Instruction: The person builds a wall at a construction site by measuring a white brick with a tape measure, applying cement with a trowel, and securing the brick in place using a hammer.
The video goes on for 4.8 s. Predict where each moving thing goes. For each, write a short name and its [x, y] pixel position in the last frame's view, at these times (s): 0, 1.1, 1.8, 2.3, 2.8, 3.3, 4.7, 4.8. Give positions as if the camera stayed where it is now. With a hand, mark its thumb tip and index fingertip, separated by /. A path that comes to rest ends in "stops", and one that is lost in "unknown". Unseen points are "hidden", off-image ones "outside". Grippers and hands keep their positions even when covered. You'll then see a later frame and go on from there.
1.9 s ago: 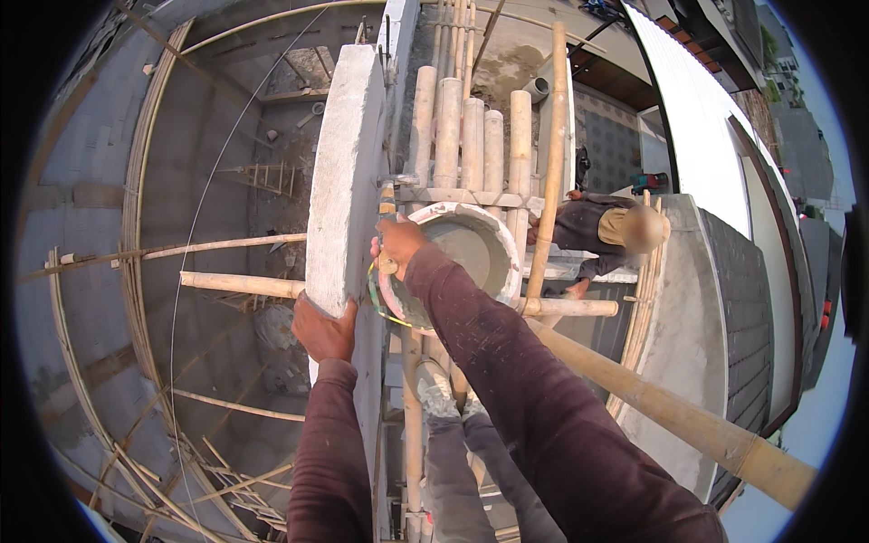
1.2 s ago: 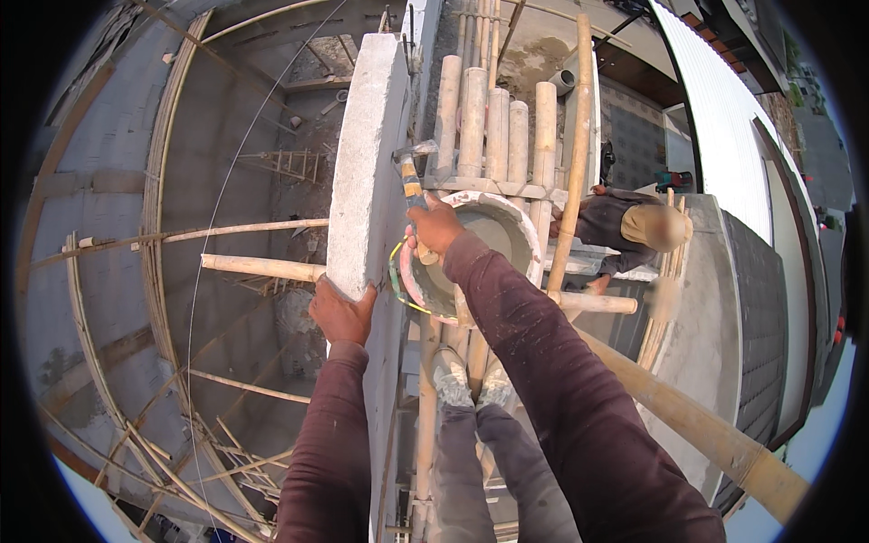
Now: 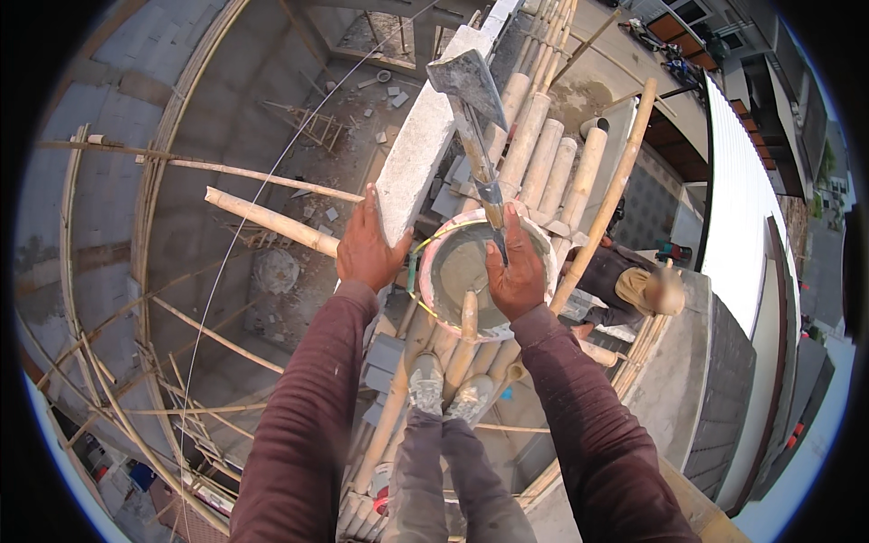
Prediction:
hatchet-style hammer with taped wooden handle: [478, 156] [468, 113] [441, 144] [489, 234] [415, 262] [427, 346] [391, 335] [400, 359]
left hand: [405, 234]/[364, 185] [396, 236]/[358, 188] [394, 234]/[358, 188] [349, 241]/[346, 232] [349, 271]/[348, 263] [380, 261]/[338, 223] [378, 264]/[345, 231] [382, 264]/[349, 230]
right hand: [485, 246]/[497, 201] [485, 185]/[495, 140] [473, 232]/[477, 186] [506, 319]/[523, 275] [464, 334]/[459, 294] [447, 420]/[460, 383] [387, 358]/[384, 348] [394, 393]/[397, 376]

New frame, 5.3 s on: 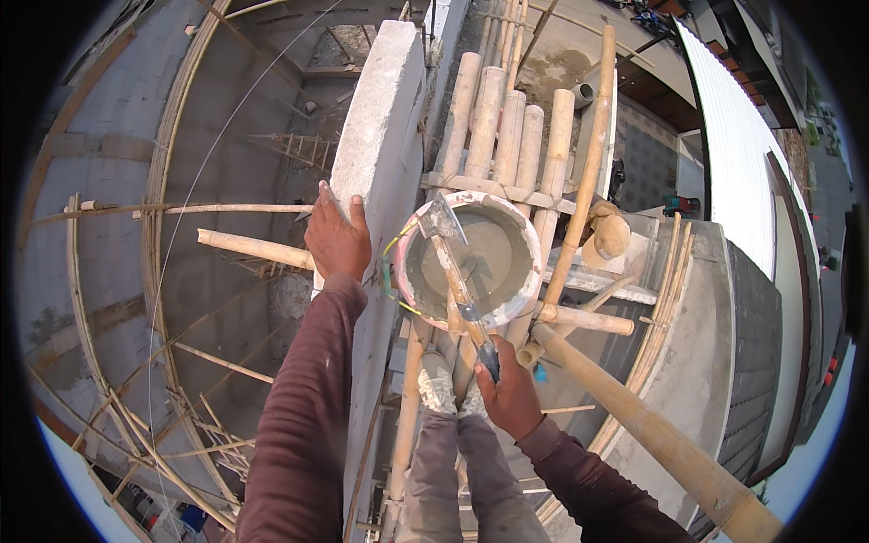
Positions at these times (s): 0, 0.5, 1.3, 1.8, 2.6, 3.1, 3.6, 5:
hatchet-style hammer with taped wooden handle: [458, 282] [412, 84] [399, 160] [423, 210] [365, 290] [369, 266] [388, 182] [494, 462]
left hand: [358, 199]/[322, 183] [360, 202]/[325, 186] [358, 202]/[324, 186] [354, 212]/[307, 197] [370, 282]/[325, 271] [364, 283]/[320, 271] [358, 285]/[320, 273] [347, 374]/[313, 346]
right hand: [478, 368]/[491, 338] [439, 154]/[450, 122] [430, 224]/[437, 185] [468, 277]/[476, 233] [442, 327]/[432, 286] [436, 304]/[430, 263] [431, 230]/[435, 196] [498, 507]/[507, 486]

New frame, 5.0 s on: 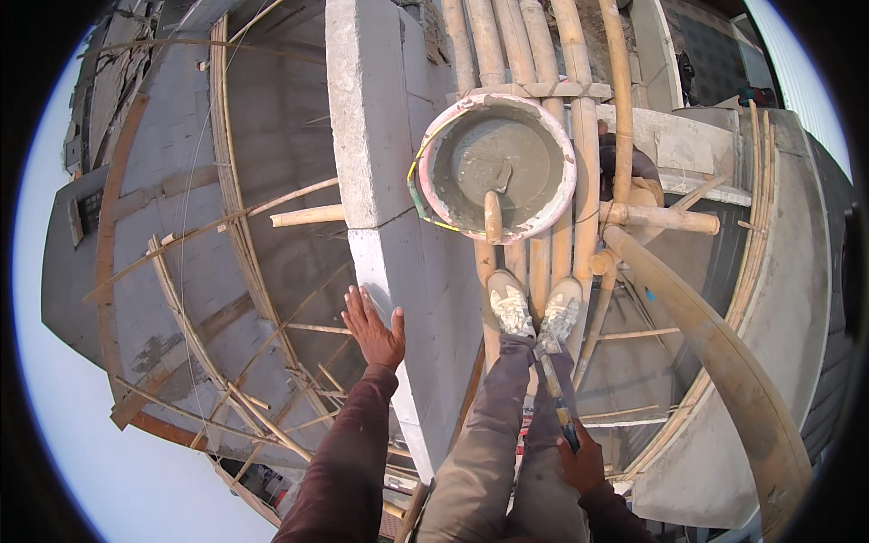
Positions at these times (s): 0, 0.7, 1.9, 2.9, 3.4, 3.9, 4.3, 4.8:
hatchet-style hammer with taped wooden handle: [554, 387] [563, 398] hidden [585, 449] [563, 257] [553, 262] stops
white lightweight concrete brick: hidden hidden hidden [656, 158] [656, 158] [656, 158] [712, 153] [705, 153]
left hand: [396, 307]/[359, 287] [492, 347]/[460, 305] [467, 440]/[466, 434] [492, 484]/[496, 451] [489, 445]/[466, 418] [488, 440]/[473, 414] [451, 395]/[444, 374] [454, 391]/[447, 370]
right hand: [560, 441]/[573, 417] [606, 437]/[611, 415] [656, 480]/[673, 462] [567, 461]/[592, 450] [543, 286]/[557, 291] [596, 203]/[609, 191] [680, 166]/[671, 116] [701, 172]/[696, 117]

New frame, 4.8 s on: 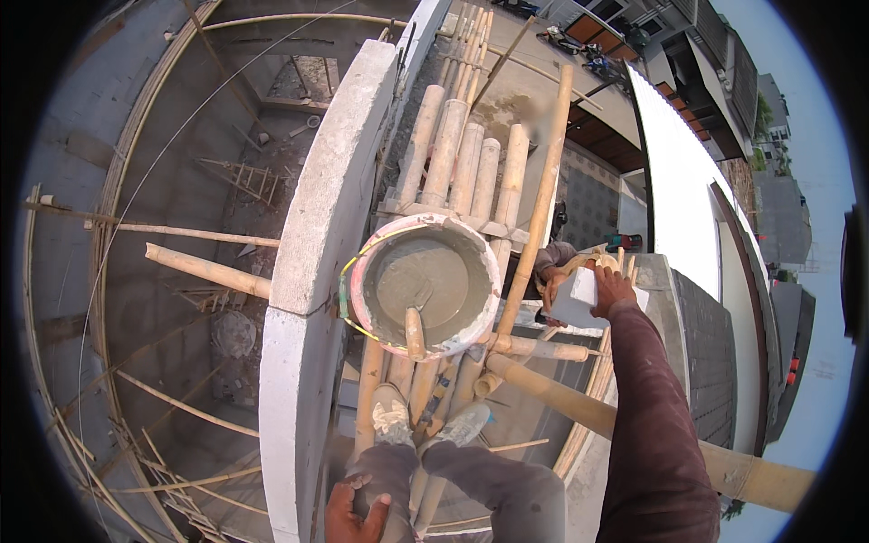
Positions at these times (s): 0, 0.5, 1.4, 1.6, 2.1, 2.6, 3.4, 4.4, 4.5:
white lightweight concrete brick: [592, 299] [633, 286] [673, 482] [513, 496] [287, 450] [222, 414] [225, 300] [229, 290] [233, 289]
left hand: [383, 504]/[369, 482] outside/[416, 542] unknown
right hand: [596, 315]/[601, 272] [704, 316]/[718, 256] unknown

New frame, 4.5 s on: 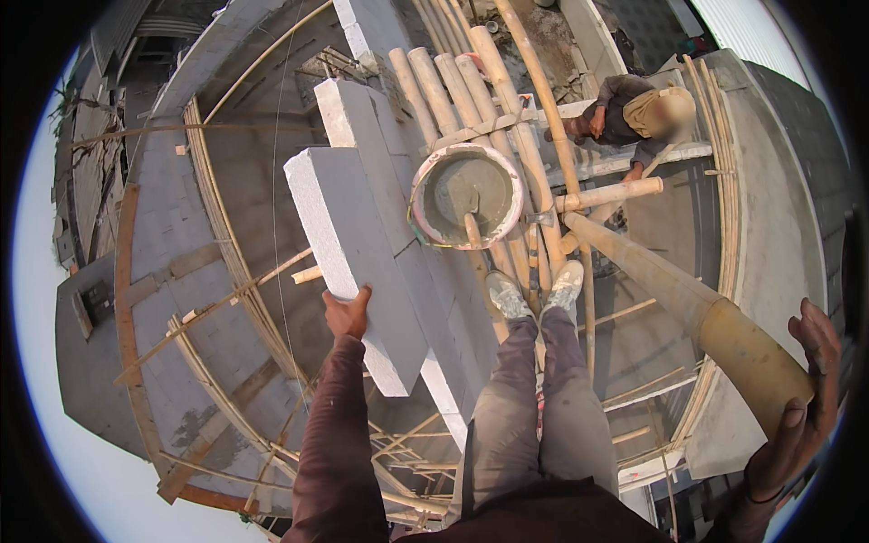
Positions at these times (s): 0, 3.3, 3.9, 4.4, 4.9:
white lightweight concrete brick: [354, 266] [346, 246] stops
left hand: [367, 287]/[332, 293] [356, 245]/[314, 253] [354, 247]/[313, 255] [370, 289]/[329, 290] [374, 285]/[337, 287]

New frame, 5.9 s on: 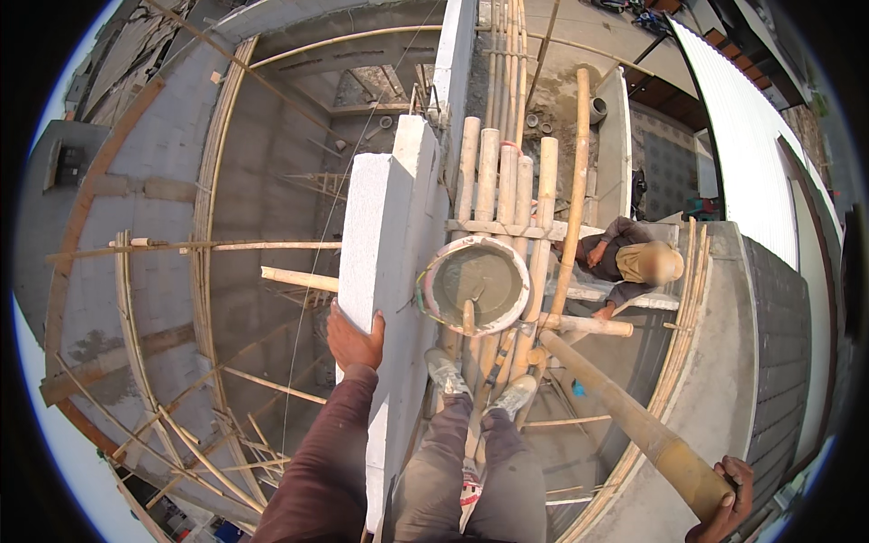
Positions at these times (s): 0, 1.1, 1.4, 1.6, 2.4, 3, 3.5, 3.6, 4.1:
white lightweight concrete brick: [372, 278] [370, 272] [373, 262] [369, 261] [368, 266] [372, 289] [369, 313] [370, 313] [371, 265]
left hand: [378, 316]/[332, 301] [376, 307]/[330, 295] [380, 306]/[335, 294] [377, 306]/[331, 295] [381, 307]/[333, 295] [395, 299]/[346, 285] [401, 300]/[350, 284] [400, 302]/[352, 285] [386, 310]/[339, 296]
right hand: [733, 489]/[727, 466] [738, 499]/[732, 462] [754, 486]/[749, 448] [754, 482]/[748, 448] [753, 478]/[744, 450] [772, 447]/[764, 427] [772, 438]/[777, 412] [772, 441]/[781, 417] [751, 475]/[740, 455]

